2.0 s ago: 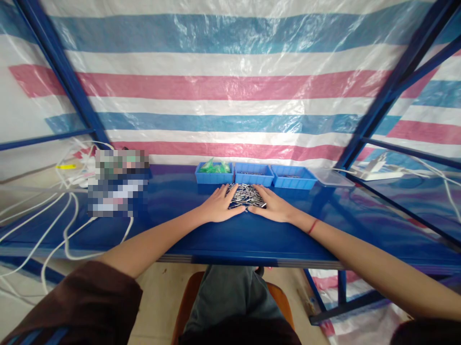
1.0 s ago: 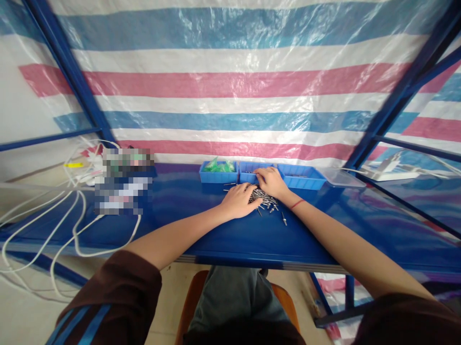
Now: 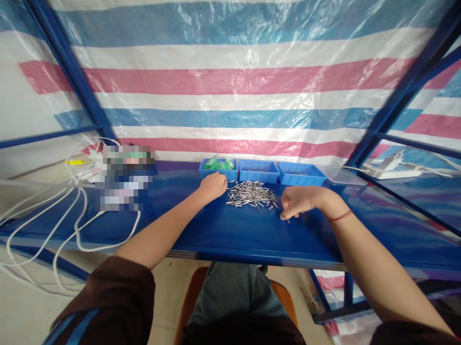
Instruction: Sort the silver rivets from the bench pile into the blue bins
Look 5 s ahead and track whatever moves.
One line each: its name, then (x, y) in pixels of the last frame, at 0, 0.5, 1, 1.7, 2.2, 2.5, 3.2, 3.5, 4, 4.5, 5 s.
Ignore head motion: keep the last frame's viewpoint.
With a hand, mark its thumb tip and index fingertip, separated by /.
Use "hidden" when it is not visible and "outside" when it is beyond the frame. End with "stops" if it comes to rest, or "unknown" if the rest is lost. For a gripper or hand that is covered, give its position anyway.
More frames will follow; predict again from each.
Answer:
silver rivet: (286, 218) (260, 185) (254, 180) (254, 178) (288, 160) hidden hidden hidden hidden hidden hidden
left hand: (226, 180)/(226, 183) (260, 192)/(262, 192) (255, 183)/(258, 187) (251, 180)/(252, 180) (255, 187)/(256, 182) (256, 195)/(258, 196) (253, 199)/(253, 201) (251, 198)/(250, 200) (252, 200)/(251, 197) (252, 201)/(255, 197) (249, 194)/(252, 194)
right hand: (285, 218)/(294, 218) (261, 184)/(264, 188) (254, 179)/(253, 179) (255, 178)/(254, 178) (284, 158)/(283, 166) (266, 170)/(267, 179) (255, 198)/(251, 200) (255, 203)/(252, 202) (255, 196)/(255, 200) (256, 197)/(252, 199) (254, 196)/(251, 197)

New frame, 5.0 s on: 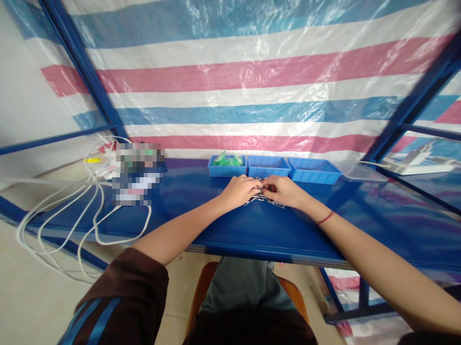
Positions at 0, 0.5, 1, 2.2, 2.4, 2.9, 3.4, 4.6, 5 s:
silver rivet: hidden (261, 180) (262, 178) (264, 174) (287, 158) hidden hidden hidden hidden
left hand: (259, 189)/(262, 190) (259, 184)/(261, 178) (261, 178)/(259, 175) (261, 176)/(262, 176) (261, 182)/(262, 176) (262, 195)/(262, 196) (259, 190)/(262, 188) (259, 180)/(260, 178) (261, 177)/(261, 172)
right hand: (264, 192)/(260, 193) (261, 181)/(263, 184) (259, 183)/(260, 185) (265, 172)/(267, 179) (286, 159)/(285, 164) (304, 160)/(303, 158) (276, 174)/(272, 177) (262, 184)/(261, 186) (261, 179)/(260, 181)

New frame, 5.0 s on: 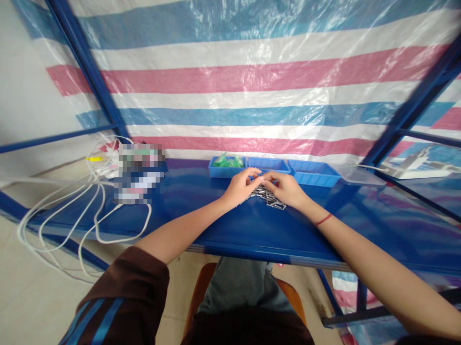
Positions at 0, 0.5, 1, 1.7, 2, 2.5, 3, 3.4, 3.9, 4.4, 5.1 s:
left hand: (262, 179)/(261, 174) (260, 175)/(261, 175) (259, 173)/(260, 173) (256, 184)/(254, 179) (269, 196)/(257, 183) (265, 187)/(261, 175) (261, 176)/(260, 176) (259, 172)/(259, 171) (262, 177)/(263, 177) (266, 203)/(266, 194) (263, 194)/(261, 195)
right hand: (261, 181)/(260, 183) (259, 182)/(258, 186) (266, 174)/(265, 182) (281, 172)/(282, 174) (264, 187)/(263, 186) (266, 180)/(263, 181) (261, 178)/(257, 179) (263, 175)/(262, 182) (272, 170)/(273, 176) (313, 160)/(315, 164) (281, 173)/(277, 175)

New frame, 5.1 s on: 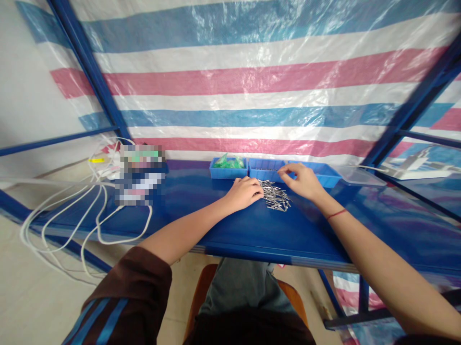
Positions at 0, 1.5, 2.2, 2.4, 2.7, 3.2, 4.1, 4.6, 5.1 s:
pile of silver rivets: (273, 196) (273, 196) (273, 196) (273, 196) (273, 196) (258, 192) (269, 197) stops
left hand: (264, 195)/(262, 196) (263, 178)/(264, 177) (268, 200)/(265, 190) (268, 199)/(266, 190) (266, 198)/(264, 191) (248, 168)/(253, 170) (259, 171)/(265, 178) (264, 167)/(266, 167) (265, 169)/(267, 169)
right hand: (282, 174)/(278, 176) (269, 177)/(270, 176) (314, 162)/(316, 152) (290, 163)/(284, 156) (268, 186)/(269, 185) (253, 214)/(252, 202) (266, 179)/(261, 178) (262, 159)/(261, 162) (264, 162)/(263, 165)

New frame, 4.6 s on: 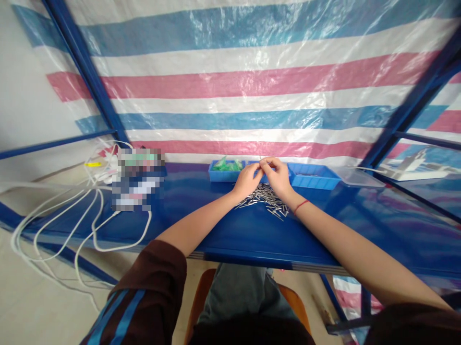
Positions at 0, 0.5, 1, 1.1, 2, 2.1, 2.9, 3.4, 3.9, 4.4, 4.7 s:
silver rivet: hidden hidden hidden hidden hidden hidden (262, 173) (269, 170) (285, 168) hidden hidden
left hand: (263, 170)/(266, 170) (264, 172)/(267, 172) (255, 166)/(258, 164) (253, 164)/(255, 160) (260, 174)/(265, 173) (260, 173)/(266, 172) (263, 177)/(266, 175) (264, 175)/(261, 170) (258, 180)/(258, 184) (263, 184)/(263, 186) (267, 183)/(265, 185)
right hand: (261, 162)/(260, 165) (263, 165)/(263, 167) (266, 164)/(267, 167) (271, 162)/(272, 167) (259, 190)/(258, 193) (261, 188)/(259, 190) (261, 174)/(263, 170) (271, 168)/(273, 172) (287, 171)/(286, 174) (268, 189)/(266, 190) (268, 176)/(267, 179)

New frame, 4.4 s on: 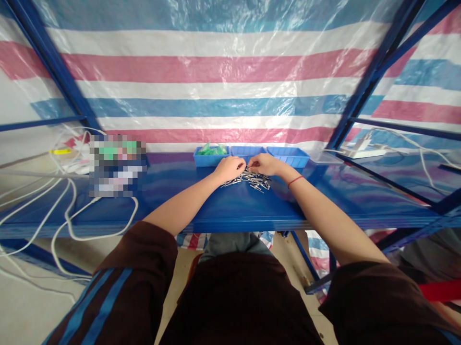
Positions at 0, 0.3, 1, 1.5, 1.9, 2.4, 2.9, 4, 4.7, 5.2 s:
silver rivet: hidden (249, 158) (247, 153) (246, 151) (252, 147) hidden hidden hidden hidden hidden
silver rivet: hidden hidden hidden hidden hidden hidden hidden (250, 159) (247, 155) (279, 136)
left hand: (245, 166)/(245, 168) (248, 163)/(247, 166) (246, 150)/(247, 151) (245, 150)/(246, 150) (246, 156)/(247, 155) (250, 174)/(253, 173) (249, 174)/(249, 176) (249, 160)/(250, 160) (245, 153)/(245, 154) (244, 165)/(244, 164)
right hand: (250, 169)/(248, 171) (248, 156)/(248, 160) (246, 157)/(247, 160) (245, 156)/(247, 158) (251, 148)/(255, 151) (284, 146)/(292, 140) (256, 161)/(254, 164) (248, 165)/(248, 166) (248, 159)/(250, 159) (278, 139)/(278, 141)

